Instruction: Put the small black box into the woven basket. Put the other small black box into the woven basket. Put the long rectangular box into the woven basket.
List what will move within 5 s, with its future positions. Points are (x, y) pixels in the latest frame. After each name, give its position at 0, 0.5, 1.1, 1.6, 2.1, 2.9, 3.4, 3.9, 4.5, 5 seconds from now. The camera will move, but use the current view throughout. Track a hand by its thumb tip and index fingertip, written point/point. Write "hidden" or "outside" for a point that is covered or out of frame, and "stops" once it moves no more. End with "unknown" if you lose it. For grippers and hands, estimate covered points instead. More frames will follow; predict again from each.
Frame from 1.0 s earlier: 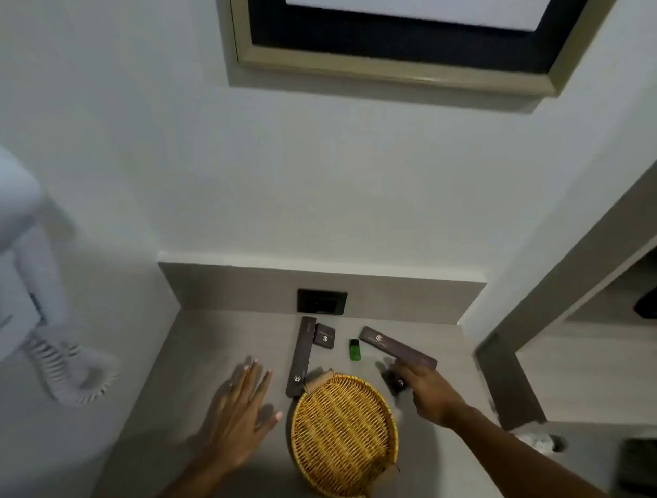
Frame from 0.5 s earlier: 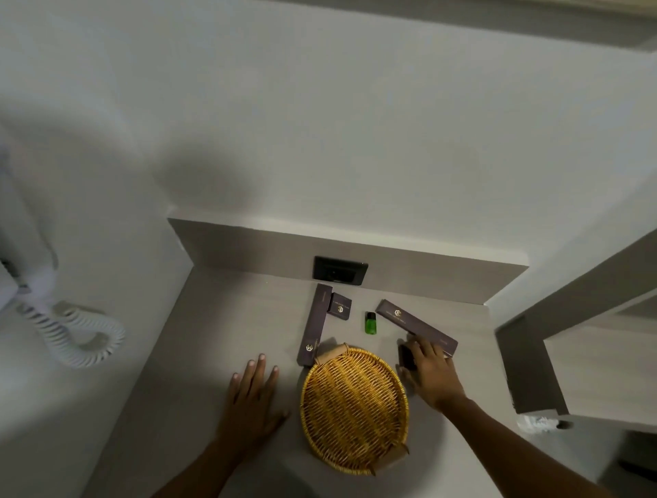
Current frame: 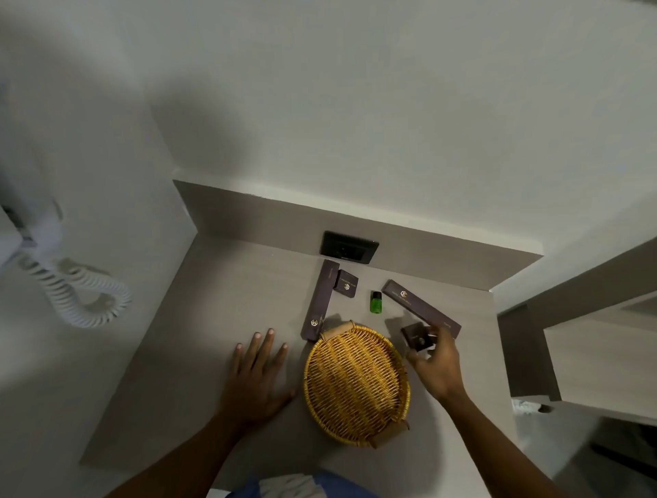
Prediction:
small black box: (419, 337) (331, 385) (322, 394) stops
small black box: (346, 283) (346, 283) (346, 283) (348, 278) (350, 279) (348, 382) stops
long dark rectangular box: (422, 308) (422, 308) (422, 308) (422, 308) (422, 308) (422, 308) (415, 301) (421, 356) (393, 395) (380, 401)
right hand: (405, 352)/(421, 325) (347, 396)/(328, 373) (336, 372)/(331, 352) (339, 278)/(355, 274) (346, 302)/(349, 271) (360, 360)/(361, 338) (407, 309)/(413, 285) (423, 338)/(454, 321) (398, 362)/(428, 360) (390, 344)/(422, 342)

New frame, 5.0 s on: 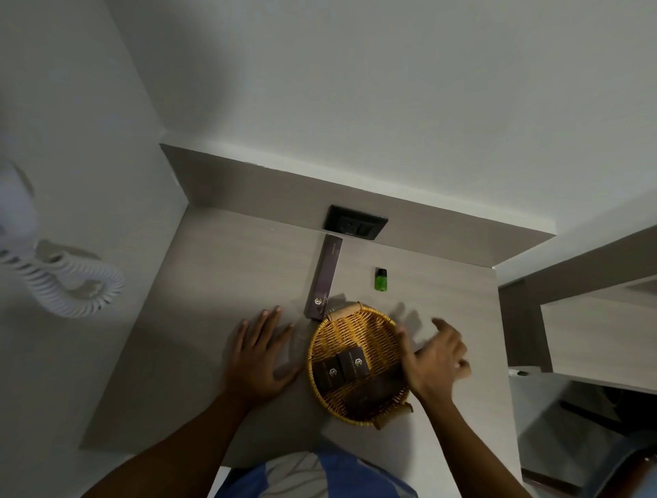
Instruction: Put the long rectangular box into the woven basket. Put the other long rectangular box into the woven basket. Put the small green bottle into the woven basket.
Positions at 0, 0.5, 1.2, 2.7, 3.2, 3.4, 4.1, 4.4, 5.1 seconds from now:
long dark rectangular box: (390, 382) (385, 384) (385, 384) (385, 384) (385, 384) (385, 384) (420, 417) (475, 465) (475, 465)
long dark rectangular box: (323, 277) (322, 275) (401, 311) (358, 330) stops
small green bottle: (381, 279) (381, 279) (381, 279) (398, 282) (390, 354) (392, 356) (425, 399) stops
left hand: (298, 366)/(290, 323) (298, 364)/(289, 319) (298, 366)/(289, 328) (298, 365)/(289, 326) (301, 364)/(289, 330) (301, 364)/(288, 330) (302, 338)/(292, 311) (331, 310)/(326, 307) (314, 333)/(307, 343)
right hand: (400, 326)/(431, 322) (302, 286)/(329, 252) (428, 325)/(424, 303) (387, 304)/(391, 290) (380, 349)/(381, 328) (378, 343)/(383, 328) (411, 362)/(428, 356) (405, 395)/(404, 406) (411, 331)/(414, 342)

